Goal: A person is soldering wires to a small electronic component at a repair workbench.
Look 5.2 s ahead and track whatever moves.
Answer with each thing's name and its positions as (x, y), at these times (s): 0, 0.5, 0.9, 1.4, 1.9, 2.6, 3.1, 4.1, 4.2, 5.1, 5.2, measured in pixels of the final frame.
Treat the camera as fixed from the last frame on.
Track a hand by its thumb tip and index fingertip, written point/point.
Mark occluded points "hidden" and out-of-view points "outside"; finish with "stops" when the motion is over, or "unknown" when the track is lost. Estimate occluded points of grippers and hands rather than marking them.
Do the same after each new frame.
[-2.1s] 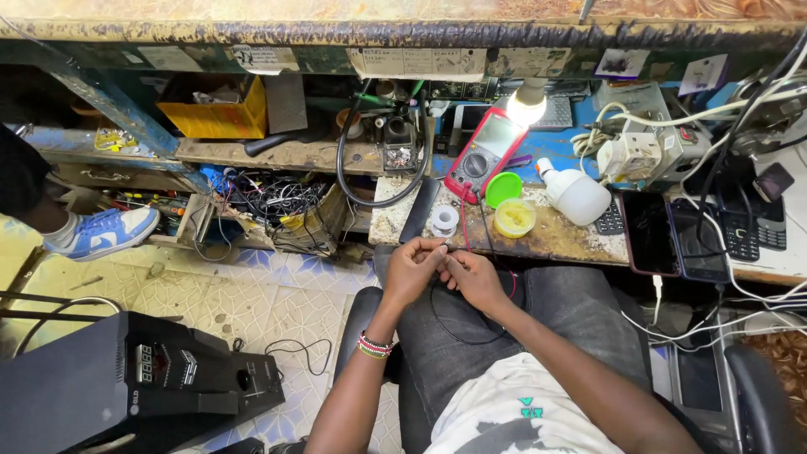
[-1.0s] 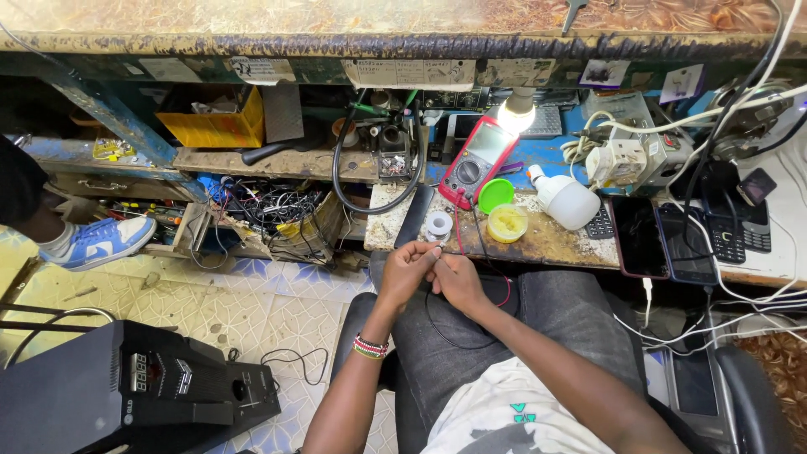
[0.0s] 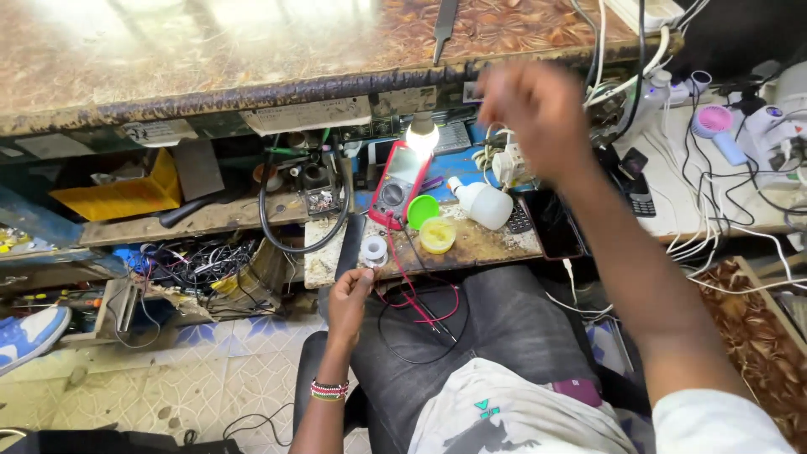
small metal connector on thin black cable: (371, 279) (371, 283) (371, 282) (371, 283) (374, 281) (374, 276) (375, 277) (381, 297) (380, 296) (365, 297) (368, 296)
soldering iron: hidden hidden (564, 101) (641, 156) (645, 212) (622, 358) (611, 338) (508, 245) (499, 245) (466, 250) (459, 250)
left hand: (371, 273)/(373, 274) (368, 277)/(370, 277) (366, 277)/(369, 277) (365, 277)/(368, 277) (367, 276)/(370, 276) (371, 277)/(371, 278) (374, 278)/(373, 278) (378, 301)/(380, 302) (380, 302)/(376, 305) (362, 302)/(350, 303) (367, 301)/(354, 300)
right hand: (494, 81)/(489, 113) outside (557, 120)/(557, 93) (690, 144)/(660, 141) (703, 223)/(677, 209) (661, 394)/(627, 334) (637, 368)/(659, 364) (514, 249)/(514, 241) (507, 250)/(504, 241) (474, 247)/(478, 244) (465, 245)/(468, 243)

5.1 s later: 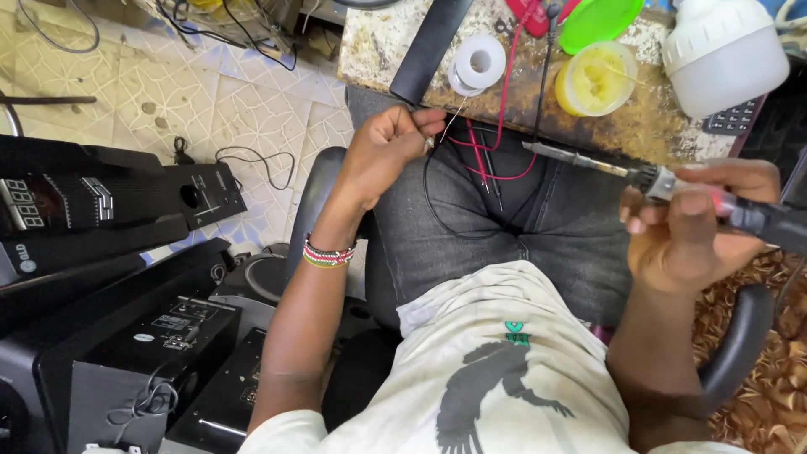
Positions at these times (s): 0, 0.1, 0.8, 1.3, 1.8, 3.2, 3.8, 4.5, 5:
soldering iron: (668, 187) (654, 178) (627, 189) (578, 171) (579, 169) (550, 167) (540, 174) stops
left hand: (423, 146)/(405, 144) (430, 148)/(414, 144) (434, 161)/(426, 160) (426, 155)/(426, 156) (418, 148)/(414, 157) (430, 148)/(429, 161) stops
right hand: (697, 200)/(700, 188) (682, 185)/(677, 170) (661, 197)/(651, 182) (596, 176)/(594, 162) (598, 171)/(592, 161) (564, 163)/(566, 164) (549, 178)/(562, 167) stops

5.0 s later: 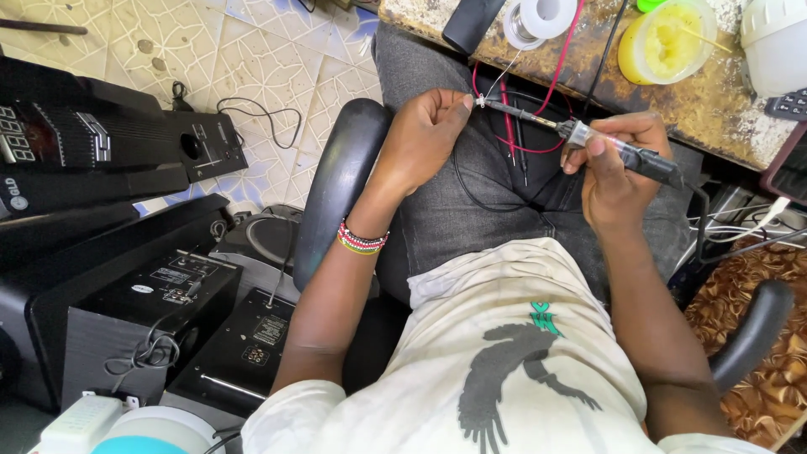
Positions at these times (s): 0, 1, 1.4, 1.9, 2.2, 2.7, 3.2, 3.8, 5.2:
small metal connector on thin black cable: (479, 101) (480, 102) (480, 103) (480, 103) (479, 102) (481, 102) (481, 103) (480, 103) (474, 149)
soldering iron: (583, 135) (581, 135) (582, 136) (582, 137) (582, 137) (582, 136) (582, 137) (582, 137) outside
left hand: (468, 99)/(467, 117) (469, 101)/(468, 119) (469, 101)/(468, 119) (468, 102)/(469, 117) (467, 101)/(468, 117) (468, 101)/(469, 117) (468, 101)/(468, 115) (466, 101)/(469, 115) (468, 141)/(463, 153)
right hand: (595, 138)/(603, 131) (594, 141)/(602, 132) (593, 140)/(602, 132) (592, 141)/(602, 133) (595, 141)/(604, 133) (592, 140)/(604, 134) (592, 140)/(601, 134) (592, 140)/(601, 133) outside

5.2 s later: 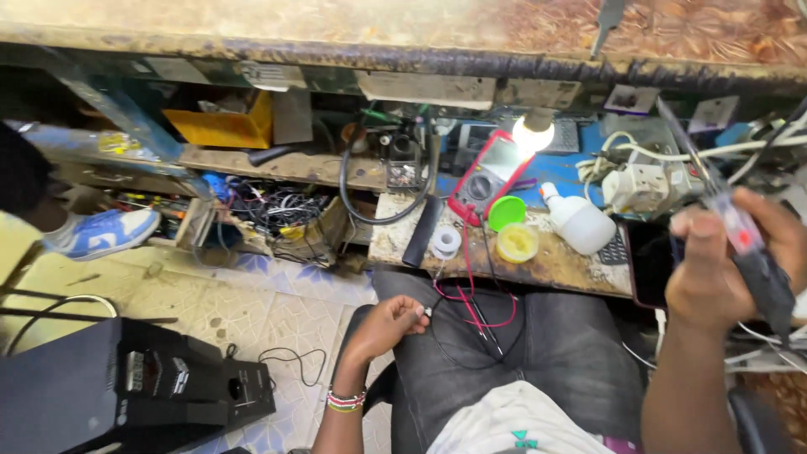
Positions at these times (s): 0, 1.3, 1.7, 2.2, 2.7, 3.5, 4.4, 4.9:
small metal connector on thin black cable: (427, 313) (411, 306) (408, 321) (399, 336) (367, 394) (389, 333) (409, 352) (411, 352)
soldering iron: (731, 217) (673, 282) (634, 292) (651, 314) (640, 307) (688, 330) (649, 354) (643, 354)
left hand: (422, 307)/(423, 317) (410, 306)/(402, 312) (406, 319)/(398, 325) (396, 338)/(390, 341) (364, 395)/(357, 406) (378, 324)/(388, 333) (406, 351)/(398, 357) (409, 350)/(401, 361)
right hand: (709, 218)/(738, 200) (682, 288)/(675, 274) (643, 293)/(636, 275) (665, 318)/(653, 302) (661, 311)/(646, 297) (715, 335)/(689, 318) (674, 357)/(656, 339) (668, 354)/(649, 338)

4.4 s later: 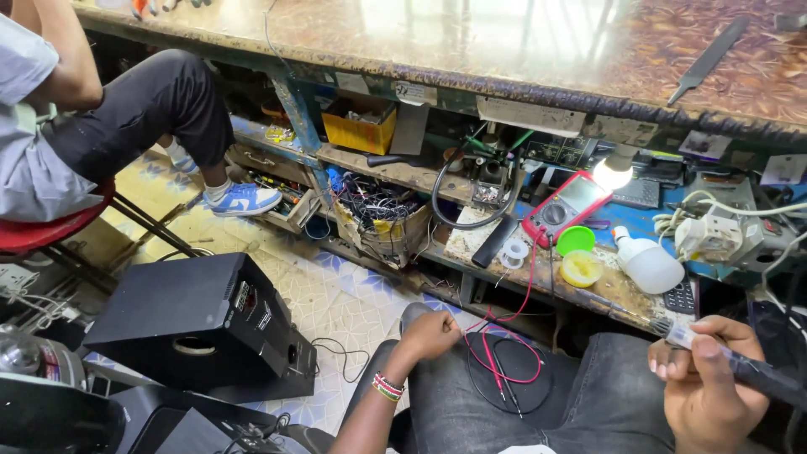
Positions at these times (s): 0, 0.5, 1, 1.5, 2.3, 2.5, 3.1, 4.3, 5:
small metal connector on thin black cable: (460, 333) (464, 329) (467, 328) (472, 328) (479, 331) (481, 327) (451, 302) (485, 281) (488, 284)
soldering iron: (683, 337) (677, 335) (676, 333) (673, 333) (669, 334) (668, 333) (639, 319) (569, 301) (577, 320)
left hand: (458, 331)/(450, 335) (462, 328)/(453, 333) (464, 327)/(457, 332) (472, 324)/(467, 337) (479, 333)/(470, 335) (477, 327)/(468, 330) (450, 303)/(442, 307) (481, 282)/(475, 283) (484, 284)/(477, 284)
right hand: (705, 337)/(692, 328) (699, 334)/(685, 325) (698, 331)/(685, 324) (697, 333)/(683, 325) (690, 332)/(677, 324) (689, 333)/(676, 325) (657, 320)/(646, 310) (585, 299)/(576, 302) (597, 322)/(583, 316)

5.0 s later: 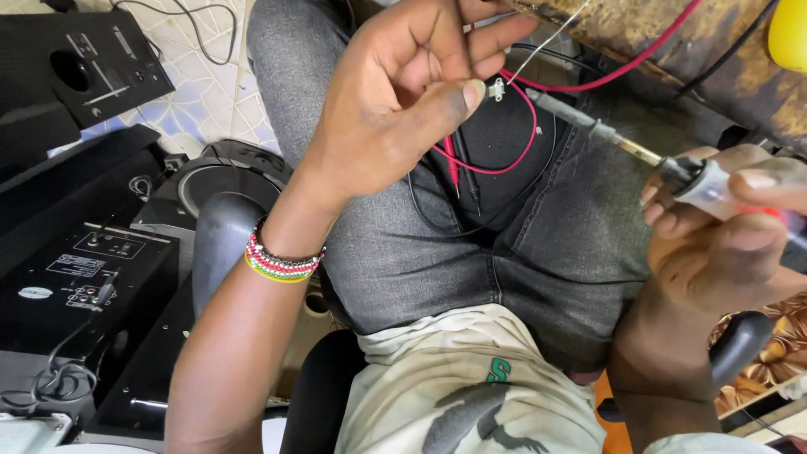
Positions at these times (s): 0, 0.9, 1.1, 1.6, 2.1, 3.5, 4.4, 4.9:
soldering iron: (706, 184) (694, 175) (694, 174) (692, 172) (692, 174) (693, 170) stops
right hand: (764, 226)/(735, 187) (748, 209)/(721, 172) (749, 208)/(720, 171) (749, 214)/(718, 171) (744, 211)/(722, 170) (747, 205)/(719, 168) (739, 207)/(718, 165) (739, 210)/(673, 204)

